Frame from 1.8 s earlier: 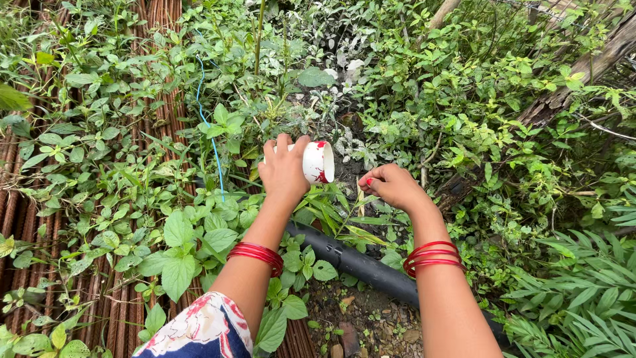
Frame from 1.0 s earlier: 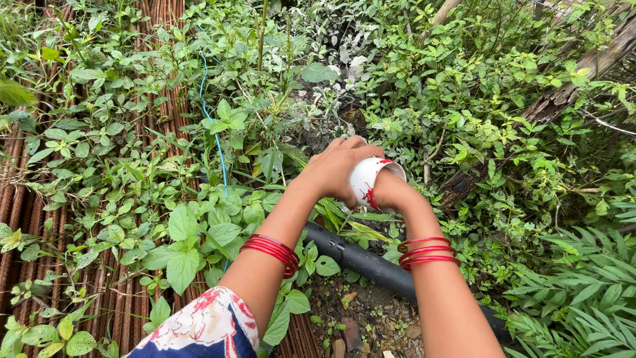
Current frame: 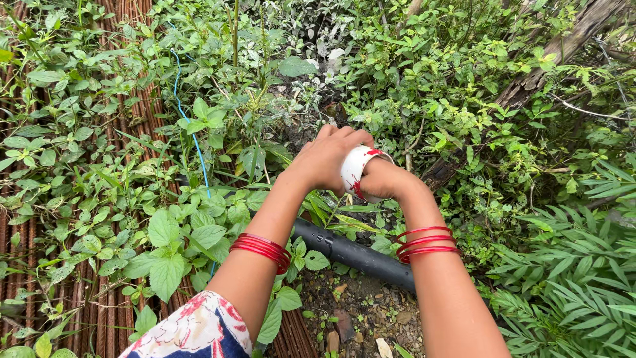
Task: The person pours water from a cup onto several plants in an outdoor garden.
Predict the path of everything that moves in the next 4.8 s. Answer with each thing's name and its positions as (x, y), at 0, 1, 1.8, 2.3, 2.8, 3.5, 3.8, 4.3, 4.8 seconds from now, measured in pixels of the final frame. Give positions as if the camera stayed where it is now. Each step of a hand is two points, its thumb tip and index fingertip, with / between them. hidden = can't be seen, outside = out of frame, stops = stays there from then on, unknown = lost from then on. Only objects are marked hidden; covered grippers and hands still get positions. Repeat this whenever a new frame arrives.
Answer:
white cup with red pattern: (358, 169) (310, 146) (344, 154) (317, 136) (277, 126) (348, 157) (307, 130) (384, 158) (383, 182)
left hand: (339, 198)/(369, 145) (307, 182)/(297, 130) (345, 172)/(350, 125) (312, 155)/(324, 113) (278, 148)/(264, 103) (338, 182)/(353, 134) (315, 163)/(287, 117) (365, 139)/(362, 129) (359, 191)/(359, 181)
right hand: (351, 188)/(340, 171) (368, 151)/(362, 149) (331, 166)/(326, 154) (329, 148)/(321, 148) (320, 127)/(311, 127) (345, 172)/(340, 170) (362, 170)/(354, 164) (385, 197)/(396, 137) (386, 221)/(378, 157)

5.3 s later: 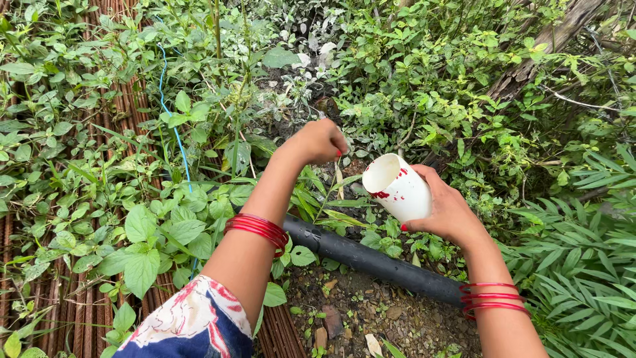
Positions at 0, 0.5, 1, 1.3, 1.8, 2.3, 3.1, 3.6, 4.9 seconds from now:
white cup with red pattern: (399, 188) (384, 182) (364, 185) (367, 191) (379, 182) (368, 181) (377, 191) (355, 186) (356, 186)
left hand: (335, 156)/(344, 151) (354, 191)/(356, 193) (340, 192)/(344, 186) (337, 182)/(344, 180) (326, 149)/(336, 145) (372, 186)/(374, 181) (321, 156)/(331, 151) (358, 198)/(367, 188) (355, 194)/(362, 192)
right hand: (404, 229)/(410, 169) (383, 222)/(383, 156) (363, 223)/(368, 161) (372, 227)/(378, 170) (380, 219)/(394, 165) (369, 214)/(380, 159) (377, 227)/(393, 176) (363, 214)/(369, 164) (362, 216)/(371, 168)

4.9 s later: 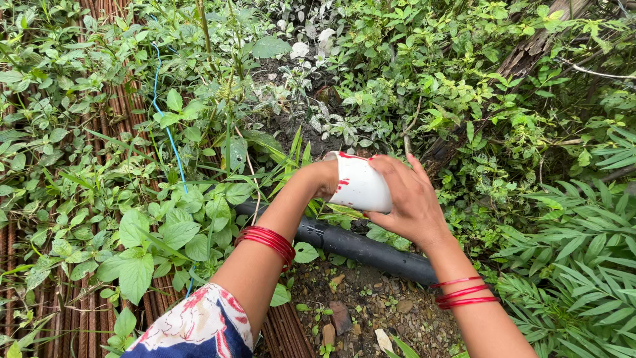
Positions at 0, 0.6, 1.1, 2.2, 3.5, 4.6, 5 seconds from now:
white cup with red pattern: (359, 183) (366, 187) (375, 184) (379, 184) (377, 171) (557, 237) (577, 285)
left hand: (359, 190)/(367, 188) (336, 183)/(346, 181) (328, 148)/(344, 146) (327, 159)/(333, 161) (368, 188)/(367, 177) (492, 215)/(502, 218) (554, 288)/(564, 286)
right hand: (368, 214)/(374, 163) (372, 220)/(382, 168) (380, 220)/(394, 167) (391, 211)/(394, 168) (379, 198)/(395, 154) (551, 300)/(614, 184) outside/(614, 268)

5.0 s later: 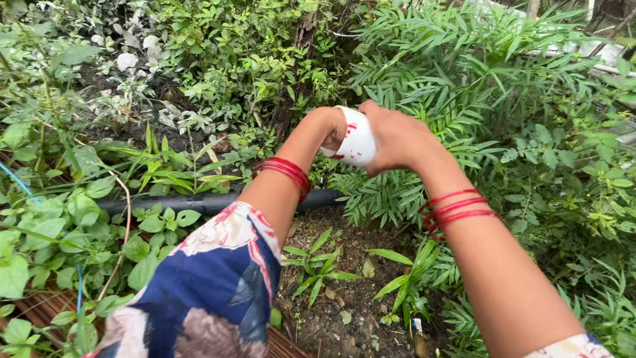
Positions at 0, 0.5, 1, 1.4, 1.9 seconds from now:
white cup with red pattern: (355, 137) (365, 159) (385, 172) (391, 184) (395, 172)
left hand: (359, 153)/(364, 150) (371, 176)/(376, 174) (370, 176)/(376, 176) (346, 194)/(349, 197) (361, 179)/(368, 179)
right hand: (371, 175)/(367, 123) (376, 185)/(374, 136) (389, 210)/(393, 153) (407, 215)/(406, 166) (406, 205)/(404, 154)

